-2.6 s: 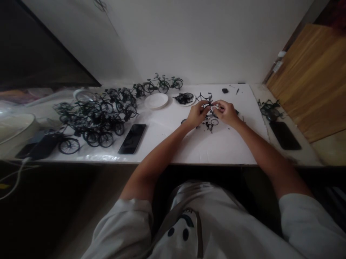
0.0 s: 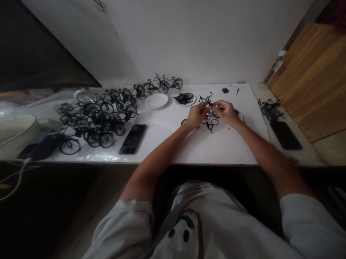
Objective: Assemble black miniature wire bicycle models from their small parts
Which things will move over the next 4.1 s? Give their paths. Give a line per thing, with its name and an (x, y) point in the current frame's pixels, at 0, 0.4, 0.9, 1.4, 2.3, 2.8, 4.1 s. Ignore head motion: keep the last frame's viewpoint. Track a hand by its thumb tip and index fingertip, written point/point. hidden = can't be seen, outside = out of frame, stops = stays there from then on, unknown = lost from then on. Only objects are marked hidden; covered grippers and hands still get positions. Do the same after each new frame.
black miniature bicycle frame: (207, 101) (208, 102) (214, 102) (215, 102) (215, 104) (214, 103) (209, 104)
right hand: (211, 108)/(212, 107) (211, 107)/(213, 106) (209, 109)/(214, 108) (208, 110)/(213, 108) (209, 106)/(218, 110) (209, 107)/(214, 107) (217, 118)/(216, 119)

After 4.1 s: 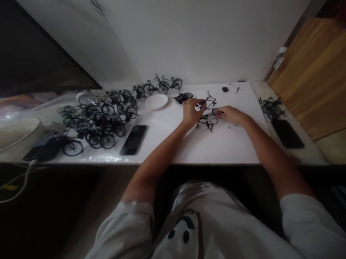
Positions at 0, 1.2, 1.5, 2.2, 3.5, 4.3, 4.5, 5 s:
left hand: (205, 104)/(204, 101) (205, 104)/(204, 102) (205, 105)/(204, 102) (204, 102)/(203, 100) (211, 106)/(209, 104) stops
right hand: (216, 117)/(216, 118) (216, 118)/(214, 118) (214, 117)/(214, 117) (215, 108)/(214, 109) (214, 100)/(212, 100) (212, 103)/(212, 103) stops

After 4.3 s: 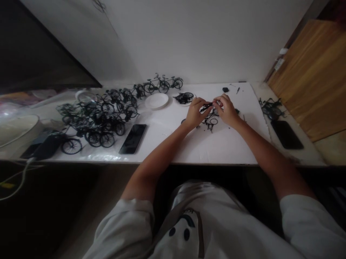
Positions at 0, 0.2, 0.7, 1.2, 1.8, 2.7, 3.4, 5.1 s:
right hand: (213, 103)/(212, 103) (213, 103)/(213, 103) (213, 103)/(214, 104) (213, 104)/(213, 105) (211, 104)/(213, 105) (211, 106)/(215, 105) (212, 109)/(216, 106) (212, 111)/(215, 108)

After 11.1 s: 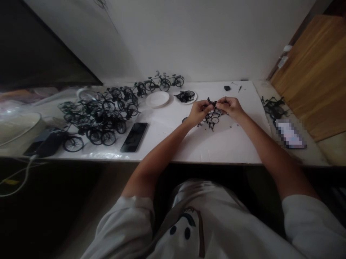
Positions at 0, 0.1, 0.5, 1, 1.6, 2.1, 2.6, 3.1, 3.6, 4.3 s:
right hand: (214, 105)/(217, 105) (214, 105)/(218, 105) (215, 104)/(218, 104) (214, 105)/(218, 104) (215, 106)/(217, 104) (214, 107)/(217, 105) (214, 109)/(217, 106) (214, 108)/(216, 106) (213, 108)/(216, 106) (224, 93)/(226, 95)

